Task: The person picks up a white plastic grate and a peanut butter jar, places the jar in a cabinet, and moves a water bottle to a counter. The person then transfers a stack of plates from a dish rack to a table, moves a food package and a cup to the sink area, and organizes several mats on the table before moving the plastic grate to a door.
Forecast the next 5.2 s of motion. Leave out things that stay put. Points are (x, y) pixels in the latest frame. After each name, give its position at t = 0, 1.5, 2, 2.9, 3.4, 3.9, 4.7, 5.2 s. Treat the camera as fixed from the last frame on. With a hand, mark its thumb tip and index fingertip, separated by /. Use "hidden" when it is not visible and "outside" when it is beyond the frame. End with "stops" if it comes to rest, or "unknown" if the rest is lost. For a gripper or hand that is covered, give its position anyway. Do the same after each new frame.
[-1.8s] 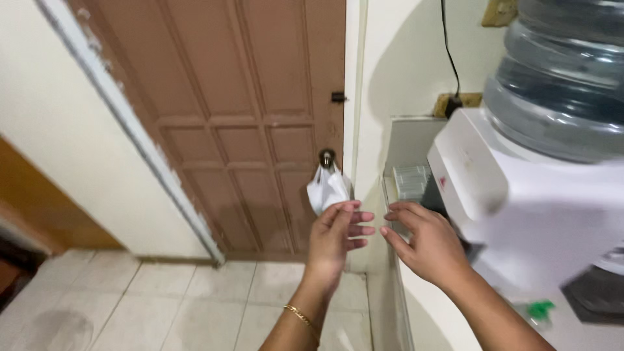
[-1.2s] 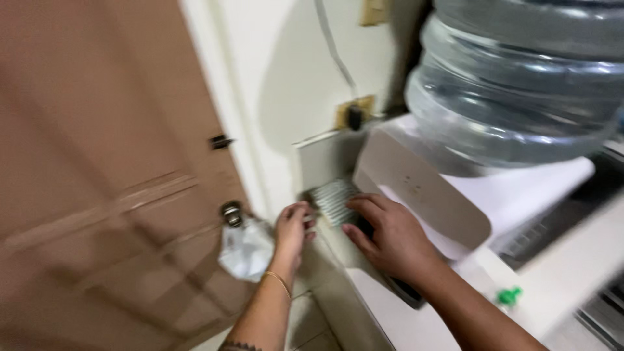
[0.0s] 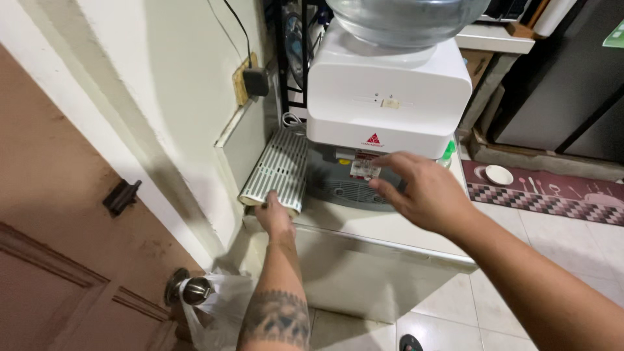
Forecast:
folded white striped mat (grate pattern): (278, 171) (465, 273) outside outside outside outside outside outside
left hand: (272, 192)/(267, 194) (475, 318)/(445, 265) outside outside outside outside outside unknown
right hand: (373, 186)/(378, 168) (507, 268)/(473, 262) outside outside outside outside outside unknown

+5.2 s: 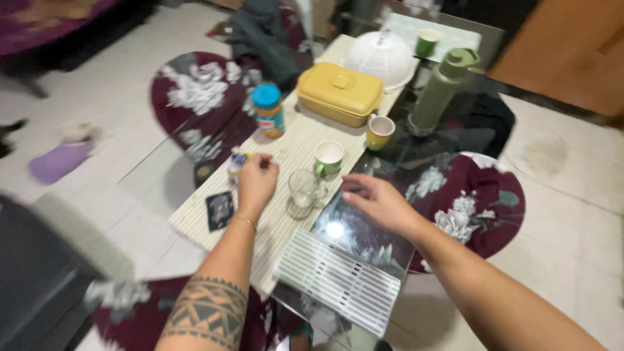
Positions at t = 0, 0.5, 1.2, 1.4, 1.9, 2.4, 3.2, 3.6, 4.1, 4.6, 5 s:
peanut butter jar with blue lid: (268, 110) (296, 115) (289, 126) (278, 108) (423, 161) (611, 206) outside outside outside outside outside
left hand: (275, 162)/(270, 157) (302, 122)/(279, 91) (290, 116)/(271, 90) (282, 99)/(259, 68) (445, 155)/(429, 96) outside outside outside outside outside outside
right hand: (346, 197)/(343, 180) (325, 151)/(328, 137) (356, 156)/(360, 144) (358, 154)/(364, 139) (400, 191)/(420, 132) outside outside outside outside outside outside

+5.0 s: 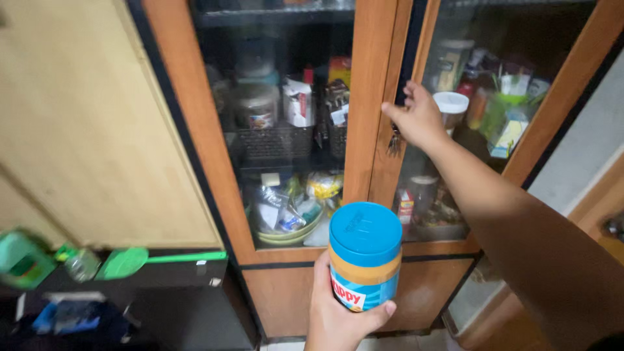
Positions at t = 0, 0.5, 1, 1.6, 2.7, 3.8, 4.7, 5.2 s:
peanut butter jar with blue lid: (365, 258) (372, 198) (479, 151) (539, 152) (558, 38) stops
wood-framed glass cabinet door: (478, 107) (534, 117) outside outside outside outside (515, 60) (508, 75)
left hand: (389, 307)/(345, 250) (390, 248)/(361, 197) (500, 192)/(449, 153) (567, 185)/(502, 161) (571, 199)/(568, 204) (501, 189)/(506, 194) (450, 97)/(446, 102) (431, 124)/(422, 119)
right hand: (385, 105)/(411, 80) (450, 113)/(464, 106) outside outside outside outside (443, 87)/(458, 80) (432, 93)/(431, 105)

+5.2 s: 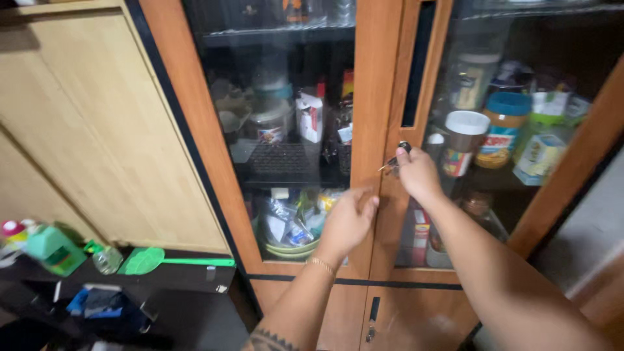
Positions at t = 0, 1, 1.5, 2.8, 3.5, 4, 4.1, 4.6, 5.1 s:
left hand: (377, 197)/(371, 187) outside outside unknown
right hand: (400, 148)/(403, 159) (290, 233)/(297, 225) (180, 344)/(178, 317) unknown

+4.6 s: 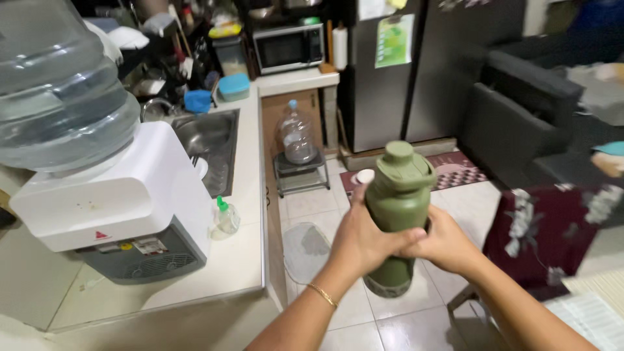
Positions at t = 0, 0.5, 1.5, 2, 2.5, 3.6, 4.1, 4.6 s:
olive green water bottle: (396, 219) (337, 127) (292, 36) (271, 28) (270, 40) (268, 47) (277, 40) hidden
left hand: (424, 237)/(378, 184) (347, 125)/(314, 99) (300, 37)/(292, 32) (279, 30)/(264, 26) (278, 47)/(264, 43) (276, 62)/(262, 60) (261, 81)/(262, 83) (235, 39)/(236, 45)
right hand: (398, 248)/(395, 215) (339, 145)/(340, 124) (294, 50)/(298, 39) (277, 40)/(283, 33) (276, 47)/(283, 42) (275, 59)/(277, 58) (260, 63)/(257, 64) (233, 53)/(225, 56)

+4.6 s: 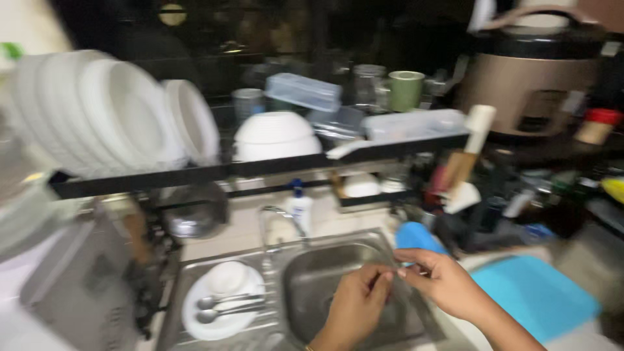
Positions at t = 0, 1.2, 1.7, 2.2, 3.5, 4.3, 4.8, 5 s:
white scalloped plate: (57, 115) (57, 115) (91, 121) (95, 114) (78, 100) (239, 193) (235, 189) (235, 186)
white dinner plate: (76, 115) (76, 115) (76, 115) (76, 115) (76, 115) (76, 115) (76, 115) (76, 135)
left hand: (389, 274)/(392, 279) (61, 137)/(55, 127) (79, 120)/(61, 106) (91, 116)/(78, 111) outside (60, 172)/(56, 164) (96, 163)/(66, 141) (110, 161)/(88, 146)
right hand: (400, 274)/(395, 258) (145, 180)/(148, 169) (148, 183)/(145, 169) (149, 180)/(147, 167) (178, 115)/(182, 96) (279, 177)/(286, 171) (276, 173)/(277, 167) (276, 173)/(277, 165)

